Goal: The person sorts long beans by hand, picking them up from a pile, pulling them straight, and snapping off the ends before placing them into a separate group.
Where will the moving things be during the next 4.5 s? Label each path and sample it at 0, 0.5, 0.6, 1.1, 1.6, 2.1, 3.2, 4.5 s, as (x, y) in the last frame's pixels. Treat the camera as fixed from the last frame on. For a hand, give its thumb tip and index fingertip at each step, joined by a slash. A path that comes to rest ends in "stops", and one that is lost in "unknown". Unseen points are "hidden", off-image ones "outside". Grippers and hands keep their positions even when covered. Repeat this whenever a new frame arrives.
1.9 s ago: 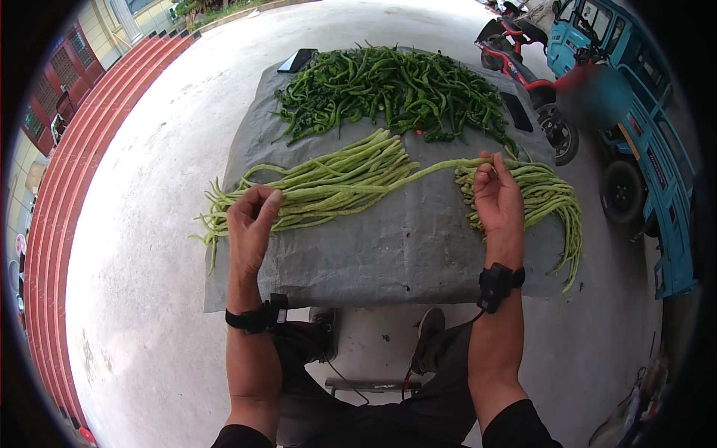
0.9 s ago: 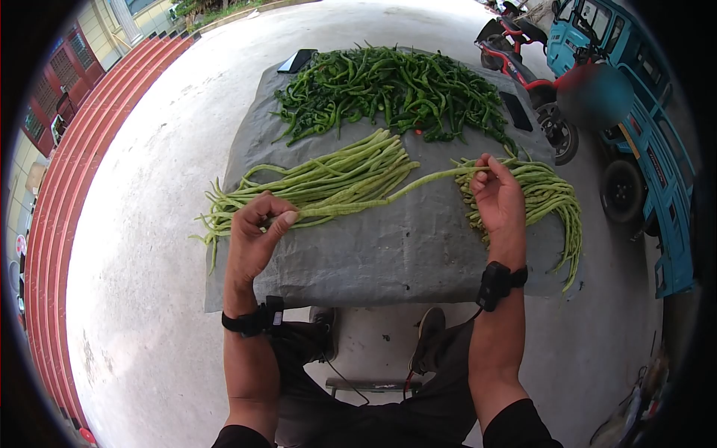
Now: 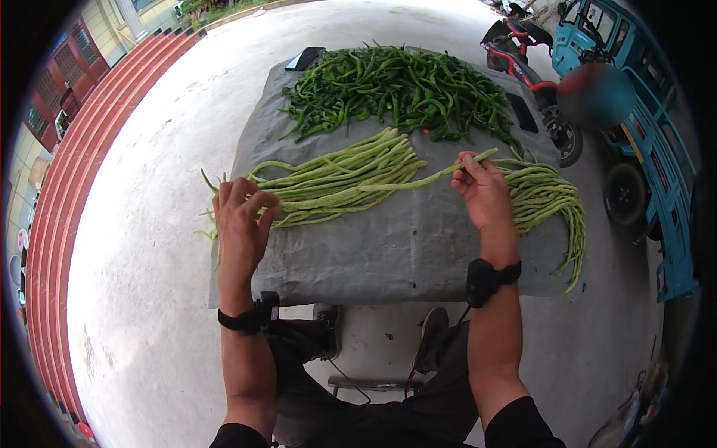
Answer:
long green bean: (353, 192) (337, 195) (331, 197) (316, 202) (311, 205) (307, 206) hidden hidden
left hand: (273, 209)/(271, 202) (255, 207)/(254, 202) (252, 207)/(252, 201) (237, 201)/(240, 197) (234, 201)/(237, 195) (233, 201)/(236, 190) (349, 221)/(355, 209) (373, 221)/(372, 214)
right hand: (469, 157)/(463, 154) (440, 158)/(436, 158) (433, 159)/(430, 161) (412, 164)/(410, 167) (405, 169)/(403, 172) (398, 175)/(411, 174) (430, 176)/(436, 178) (569, 180)/(566, 182)

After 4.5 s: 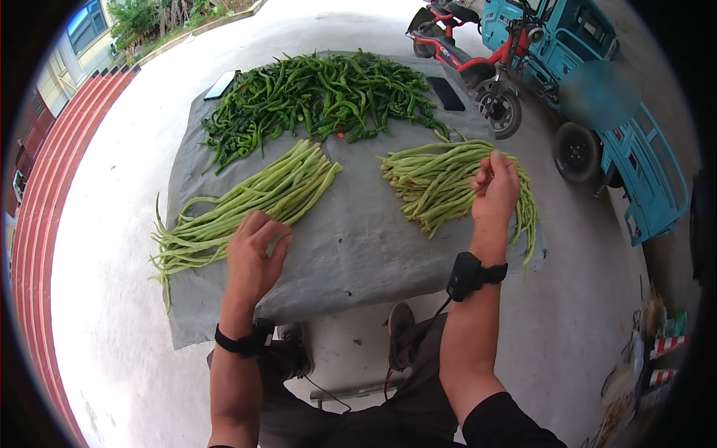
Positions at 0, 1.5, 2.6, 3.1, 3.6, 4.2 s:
long pale green bean: hidden hidden (478, 170) (421, 209) (380, 226) (356, 239)
left hand: (287, 240)/(284, 234) (307, 235)/(298, 238) (310, 235)/(300, 240) (317, 238)/(312, 235) (294, 226)/(289, 204) (270, 218)/(275, 210)
right hand: (496, 152)/(494, 155) (448, 212)/(449, 203) (426, 167)/(431, 160) (355, 187)/(362, 181) (318, 215)/(322, 201) (310, 237)/(317, 223)

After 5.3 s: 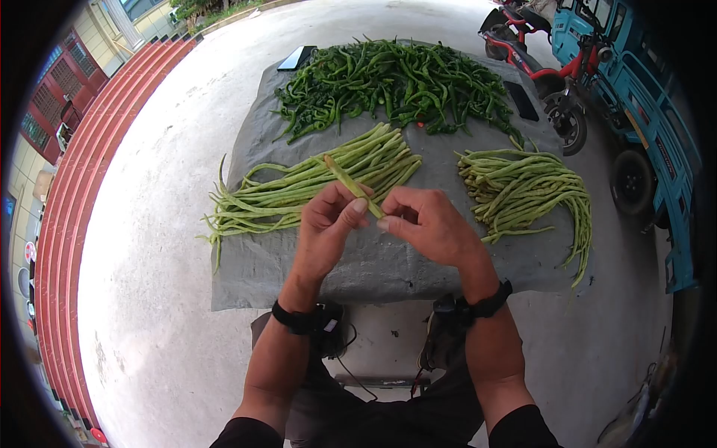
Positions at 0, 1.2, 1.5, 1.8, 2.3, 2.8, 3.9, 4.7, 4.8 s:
long pale green bean: (423, 235) (407, 236) (406, 244) (404, 246) (394, 251) (395, 251) (409, 223) (418, 218) (414, 212)
left hand: (363, 201)/(365, 197) (355, 198)/(361, 188) (362, 201)/(373, 188) (360, 200)/(372, 198) (380, 211)/(392, 216) (396, 223)/(406, 230) (395, 220)/(406, 237) (379, 218)/(386, 229) (369, 213)/(377, 222)
right hand: (383, 226)/(393, 219) (388, 232)/(397, 222) (380, 227)/(387, 223) (379, 229)/(386, 224) (394, 194)/(396, 193) (395, 200)/(400, 202) (514, 144)/(508, 143) (554, 156)/(547, 155) (555, 156)/(548, 155)

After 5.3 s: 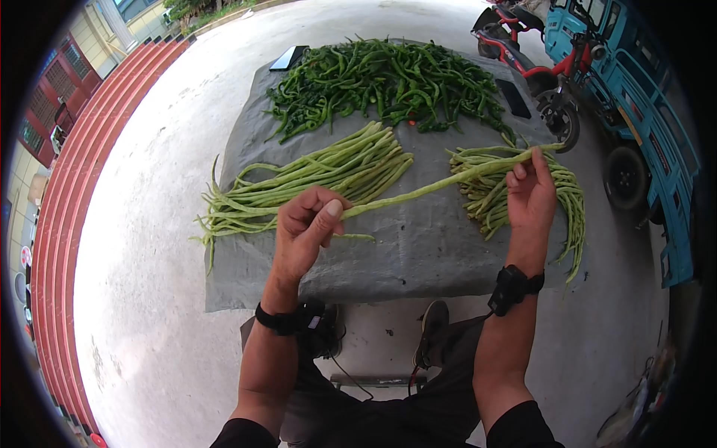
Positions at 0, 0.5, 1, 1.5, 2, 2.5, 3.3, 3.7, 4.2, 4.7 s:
long pale green bean: (392, 200) (386, 208) (381, 205) (376, 213) (360, 208) (349, 201) (331, 208) (329, 217) (329, 208) (325, 194)
left hand: (337, 201)/(344, 208) (333, 210)/(332, 208) (318, 212)/(327, 205) (318, 232)/(321, 217) (300, 221)/(303, 206) (285, 215)/(288, 200) (266, 210)/(274, 200) (262, 209)/(270, 196) (251, 207)/(256, 186) (237, 198)/(234, 183)
right hand: (539, 151)/(533, 151) (532, 150)/(527, 153) (527, 150)/(523, 153) (521, 149)/(518, 153) (503, 147)/(502, 152) (491, 148)/(490, 152) (470, 150)/(470, 152) (464, 151)/(464, 153) (462, 153)/(463, 155) (452, 150)/(453, 156)

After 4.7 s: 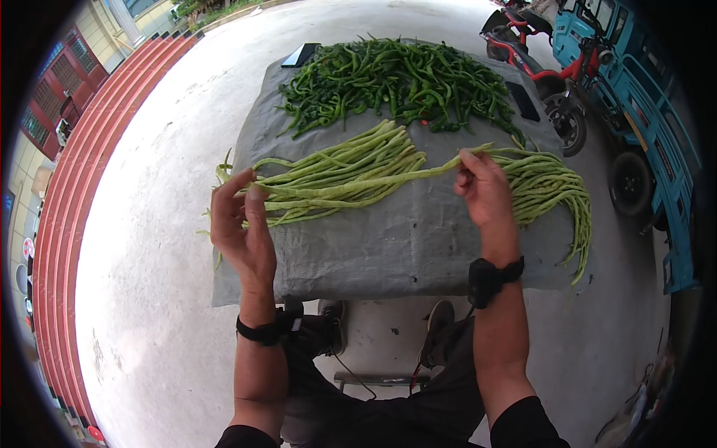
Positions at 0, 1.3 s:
long pale green bean: (342, 189) (309, 199)
left hand: (253, 190)/(250, 175) (228, 196)/(219, 200)
right hand: (466, 150)/(467, 156) (405, 162)/(406, 169)

